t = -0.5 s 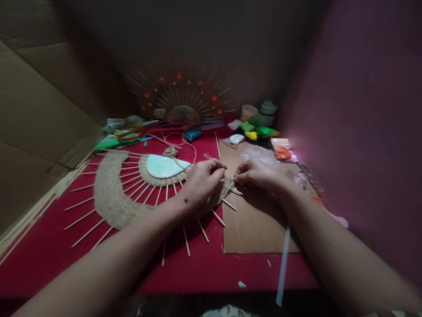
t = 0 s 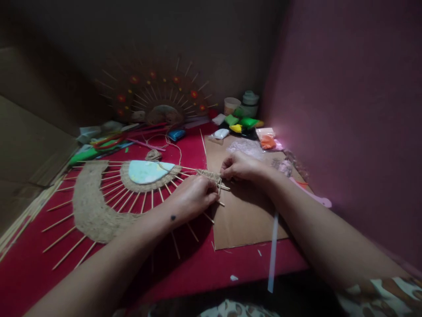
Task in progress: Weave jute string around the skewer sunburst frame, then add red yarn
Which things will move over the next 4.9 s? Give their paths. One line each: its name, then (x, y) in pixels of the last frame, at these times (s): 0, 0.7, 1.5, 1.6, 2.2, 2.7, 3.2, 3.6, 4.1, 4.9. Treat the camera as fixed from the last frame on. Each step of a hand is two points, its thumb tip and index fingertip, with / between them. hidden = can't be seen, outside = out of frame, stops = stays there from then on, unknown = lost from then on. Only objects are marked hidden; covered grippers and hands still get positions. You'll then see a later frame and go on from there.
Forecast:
jute string: (219, 183) (222, 191) (225, 190) (220, 183) (197, 192) (194, 198) (199, 197) (202, 202) (205, 205) (193, 214)
left hand: (217, 193)/(216, 202) (226, 205)/(227, 209) (225, 199)/(224, 201) (217, 194)/(217, 196) (207, 197)/(209, 200) (203, 207)/(205, 211) (199, 211)/(204, 213) (203, 219)/(206, 224) (208, 227)/(214, 233) (187, 227)/(189, 236)
right hand: (225, 177)/(224, 179) (225, 178)/(223, 177) (225, 177)/(223, 179) (225, 177)/(223, 178) (225, 177)/(224, 178) (229, 164)/(227, 170) (225, 196)/(225, 199) (222, 201)/(221, 203) (217, 200)/(220, 209) (217, 201)/(220, 208)

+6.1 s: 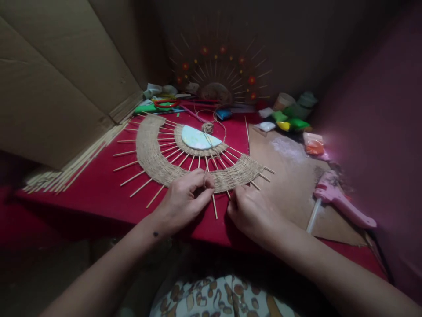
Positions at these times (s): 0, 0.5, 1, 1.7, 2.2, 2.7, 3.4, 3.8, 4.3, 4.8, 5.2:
jute string: (207, 173) (211, 191) (220, 207) (191, 175) (185, 174) (182, 176) (182, 181) (181, 184) (178, 201) (178, 208) (177, 190)
left hand: (211, 189)/(213, 193) (206, 206)/(210, 209) (212, 225)/(218, 228) (180, 185)/(181, 191) (175, 186)/(176, 191) (172, 188)/(174, 192) (171, 193)/(174, 199) (172, 193)/(174, 199) (166, 210)/(167, 216) (164, 219)/(166, 226) (162, 195)/(165, 200)
right hand: (235, 200)/(234, 201) (236, 200)/(237, 206) (236, 200)/(237, 206) (237, 201)/(234, 200) (204, 213)/(208, 214) (202, 212)/(204, 213) (204, 213)/(204, 216) (201, 213)/(203, 217) stops

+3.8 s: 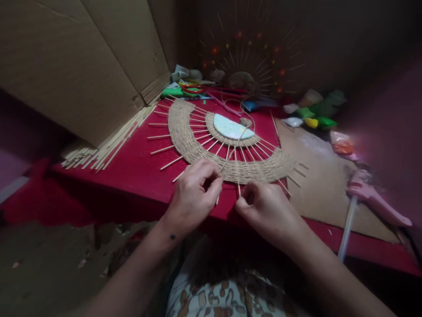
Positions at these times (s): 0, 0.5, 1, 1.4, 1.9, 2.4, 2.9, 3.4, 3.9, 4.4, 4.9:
jute string: (224, 169) (224, 185) (223, 193) (220, 175) (218, 172) (218, 170) (210, 162) (216, 155) (217, 122) (210, 140) (176, 156)
left hand: (219, 178)/(222, 183) (216, 193)/(218, 199) (212, 202)/(216, 209) (208, 178)/(211, 183) (207, 175)/(210, 181) (207, 173)/(209, 181) (202, 162)/(205, 166) (217, 158)/(216, 158) (188, 135)/(195, 123) (176, 154)/(174, 146) (172, 157)/(168, 152)
right hand: (243, 200)/(244, 204) (246, 199)/(245, 204) (245, 198)/(246, 203) (243, 201)/(245, 205) (241, 175)/(234, 167) (256, 202)/(246, 201) (215, 172)/(213, 170) (220, 174)/(213, 170) (251, 131)/(242, 115) (253, 115)/(248, 116) (193, 163)/(187, 168)

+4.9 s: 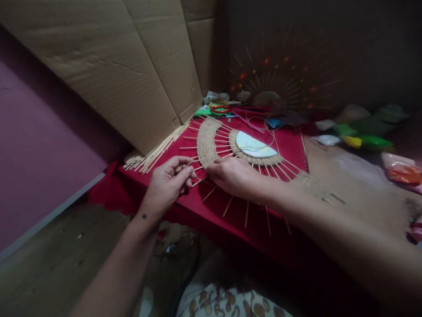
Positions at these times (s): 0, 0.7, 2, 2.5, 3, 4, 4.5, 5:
jute string: (199, 167) (193, 179) (197, 166) (190, 166) (186, 168) (199, 151) (196, 151) (207, 149)
left hand: (196, 168)/(193, 163) (185, 175)/(185, 172) (192, 155)/(193, 156) (185, 162)/(186, 161) (177, 163)/(181, 161) (195, 148)/(195, 149) stops
right hand: (213, 175)/(208, 178) (203, 175)/(202, 175) (216, 182)/(208, 184) (202, 166)/(195, 165) (199, 162)/(198, 163) (206, 153)/(201, 153) (202, 157)/(198, 157) unknown

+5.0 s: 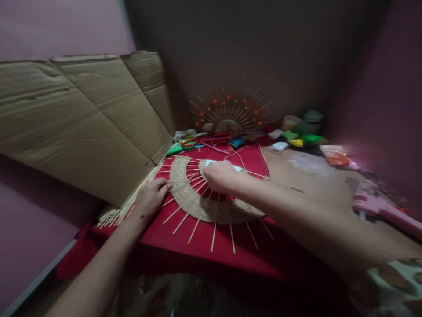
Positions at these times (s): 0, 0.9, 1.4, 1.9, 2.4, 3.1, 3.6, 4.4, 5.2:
skewer sunburst frame woven with jute: (228, 188) (233, 183) (233, 185) (233, 182) (234, 185) stops
jute string: (183, 183) (188, 181) (189, 183) (185, 190) (178, 191) (173, 203) (176, 202) (176, 208) (184, 187)
left hand: (172, 184)/(171, 188) (175, 189)/(176, 191) (179, 189)/(179, 192) (176, 188)/(177, 191) (174, 188)/(175, 189) (164, 198)/(160, 208) (170, 196)/(169, 201) (167, 202)/(165, 210) (180, 185)/(177, 191)

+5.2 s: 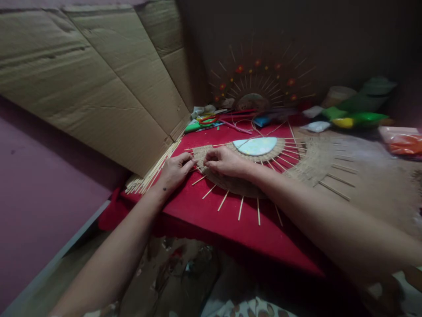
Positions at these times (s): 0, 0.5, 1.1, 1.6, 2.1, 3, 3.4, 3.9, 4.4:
jute string: (200, 164) (201, 163) (203, 163) (200, 163) (201, 166) (201, 177) (194, 184) (193, 182) (199, 166)
left hand: (196, 161)/(193, 167) (195, 164)/(192, 170) (195, 167)/(192, 173) (192, 169)/(191, 173) (193, 172)/(193, 177) (195, 178)/(196, 179) (188, 186)/(189, 190) (184, 182)/(187, 183) (188, 175)/(191, 177)
right hand: (209, 164)/(204, 167) (210, 165)/(208, 169) (215, 161)/(212, 159) (214, 169)/(210, 168) (224, 177)/(211, 168) (208, 194)/(210, 194) (201, 193)/(204, 194) (202, 195)/(206, 195) (206, 204)/(212, 204)

